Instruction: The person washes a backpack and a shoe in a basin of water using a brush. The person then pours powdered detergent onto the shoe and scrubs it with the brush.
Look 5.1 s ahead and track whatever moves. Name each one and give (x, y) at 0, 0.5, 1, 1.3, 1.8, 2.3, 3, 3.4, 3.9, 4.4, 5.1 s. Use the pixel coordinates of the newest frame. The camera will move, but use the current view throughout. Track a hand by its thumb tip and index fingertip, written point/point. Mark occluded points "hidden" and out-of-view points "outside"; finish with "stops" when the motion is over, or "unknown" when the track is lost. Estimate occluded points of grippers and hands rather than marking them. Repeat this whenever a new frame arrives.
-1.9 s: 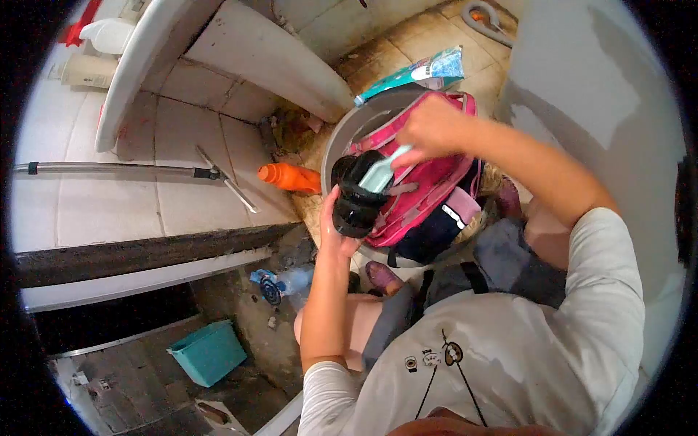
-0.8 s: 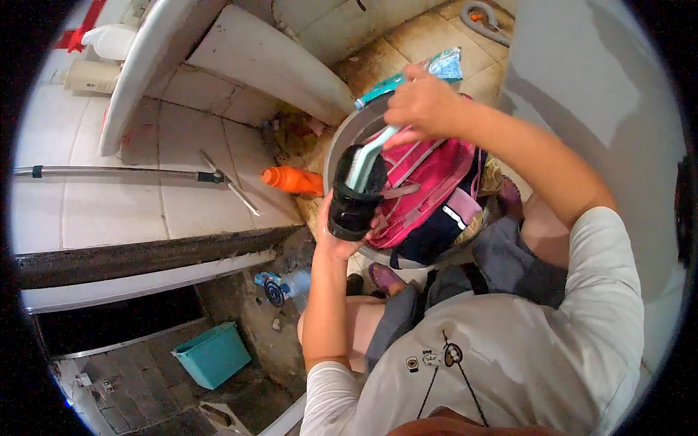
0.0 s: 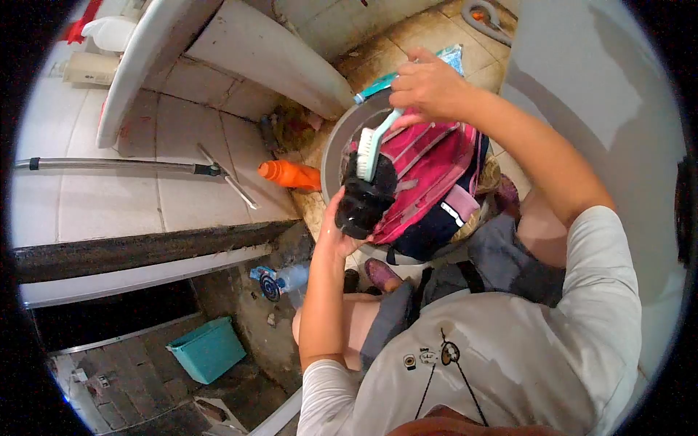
black shoe: (365, 198) (350, 193) (349, 196) (348, 190) (328, 182) (348, 175) (339, 174) (329, 176) (343, 171) (344, 165) (344, 158)
light blue scrub brush: (377, 136) (376, 145) (378, 167) (378, 156) (370, 97) (364, 158) (349, 159) (353, 163) (357, 154) (361, 149) hidden
left hand: (343, 183)/(374, 189) (322, 182)/(348, 175) (320, 180)/(349, 174) (318, 179)/(349, 174) (298, 185)/(325, 166) (320, 172)/(345, 156) (310, 173)/(340, 158) (301, 173)/(332, 158) (310, 172)/(333, 157) (313, 169)/(335, 158) (311, 166)/(332, 154)
right hand: (395, 130)/(403, 109) (391, 145)/(413, 123) (389, 160)/(411, 136) (390, 155)/(411, 130) (419, 90)/(411, 81) (387, 153)/(381, 145) (364, 153)/(352, 150) (368, 149)/(354, 150) (364, 152)/(351, 149) (362, 149)/(352, 149) (361, 145)/(350, 144)

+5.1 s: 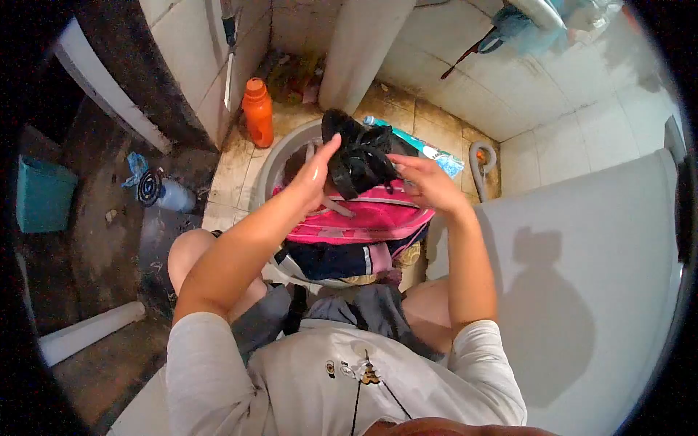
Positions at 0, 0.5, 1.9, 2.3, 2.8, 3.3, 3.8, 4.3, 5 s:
black shoe: (358, 156) (357, 157) (339, 144) (351, 153) (340, 141) (362, 155) (351, 183) (350, 166) (351, 154)
light blue scrub brush: hidden hidden (382, 168) (383, 166) (386, 165) (411, 174) (399, 188) (405, 177) (384, 172)
left hand: (336, 135)/(345, 143) (334, 134)/(336, 140) (328, 129)/(338, 134) (334, 137)/(339, 137) (326, 125)/(335, 125) (319, 142)/(343, 150) (328, 165)/(347, 181) (330, 169)/(347, 166) (335, 142)/(354, 144)
right hand: (400, 168)/(387, 157) (393, 165)/(380, 155) (394, 166)/(379, 157) (388, 165)/(375, 155) (399, 162)/(385, 157) (405, 183)/(418, 173) (408, 200)/(421, 188) (426, 188)/(412, 173) (399, 188)/(393, 170)

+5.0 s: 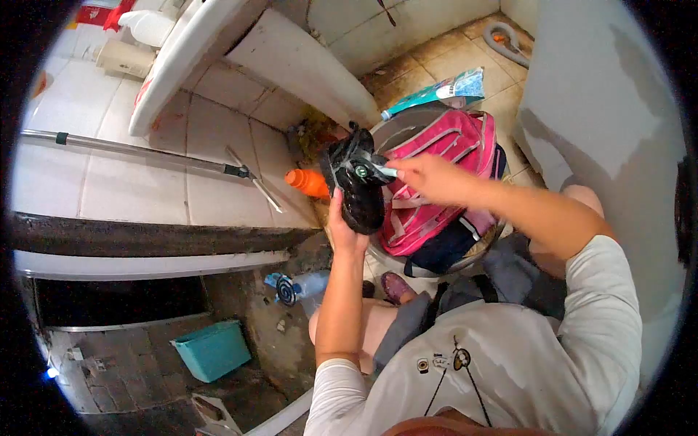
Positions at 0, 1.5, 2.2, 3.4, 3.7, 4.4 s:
black shoe: (357, 180) (365, 176) (362, 175) (363, 186) (370, 187) (370, 195)
light blue scrub brush: (386, 170) (387, 163) (385, 162) (402, 168) (399, 152) (401, 154)
left hand: (336, 186)/(354, 170) (341, 179)/(362, 166) (337, 180)/(357, 166) (339, 191)/(355, 178) (347, 189)/(365, 177) (347, 193)/(370, 183)
right hand: (407, 170)/(394, 159) (396, 163)/(386, 159) (392, 162)/(383, 159) (408, 167)/(414, 163) (407, 155)/(422, 149) (420, 153)/(434, 139)

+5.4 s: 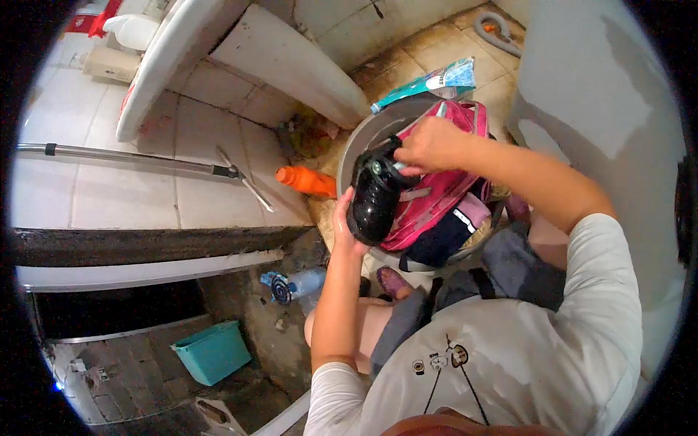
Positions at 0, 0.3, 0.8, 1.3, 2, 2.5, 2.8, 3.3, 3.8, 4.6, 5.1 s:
black shoe: (377, 192) (372, 192) (373, 194) (372, 192) (371, 191) (361, 188) (349, 189) (337, 193) (353, 194) (393, 222) (384, 215)
light blue scrub brush: (401, 165) (399, 161) (398, 135) (404, 170) (401, 153) (396, 151) (404, 110) (388, 113) (389, 147) (375, 135) (376, 115)
left hand: (347, 186)/(374, 176) (347, 185)/(375, 176) (344, 187)/(371, 178) (343, 187)/(367, 179) (345, 189)/(365, 179) (339, 188)/(361, 177) (324, 193)/(348, 178) (299, 203)/(335, 178) (316, 197)/(349, 174) (351, 211)/(378, 197) (341, 209)/(379, 197)
right hand: (410, 162)/(421, 145) (406, 160)/(415, 141) (409, 143)/(423, 127) (403, 170)/(417, 153) (402, 157)/(421, 141) (402, 154)/(422, 139) (417, 109)/(438, 98) (418, 105)/(429, 93) (415, 130)/(428, 125) (413, 157)/(400, 151) (411, 139)/(401, 130)

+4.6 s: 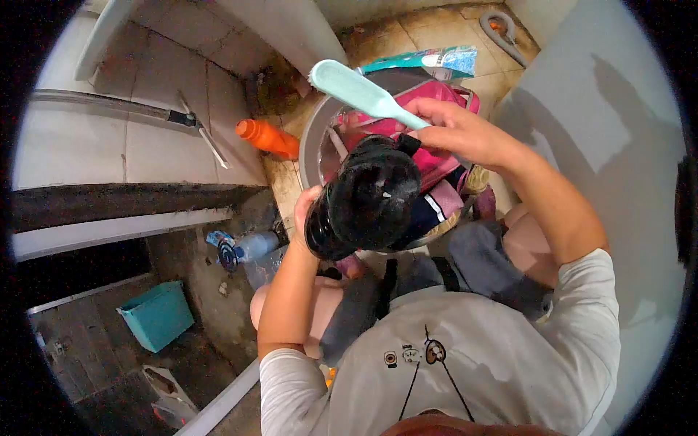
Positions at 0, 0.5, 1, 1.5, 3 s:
black shoe: (363, 199) (360, 192) (335, 162) (342, 157) (317, 143)
light blue scrub brush: (371, 98) (375, 76) (391, 118) (385, 144) (338, 94)
left hand: (318, 180)/(350, 168) (309, 178)/(357, 171) (299, 162)/(332, 148) (316, 162)/(317, 133) (308, 145)/(281, 126)
right hand: (412, 133)/(395, 123) (411, 112)/(399, 99) (438, 126)/(427, 107) (390, 144)/(397, 150) (374, 119)/(367, 101)

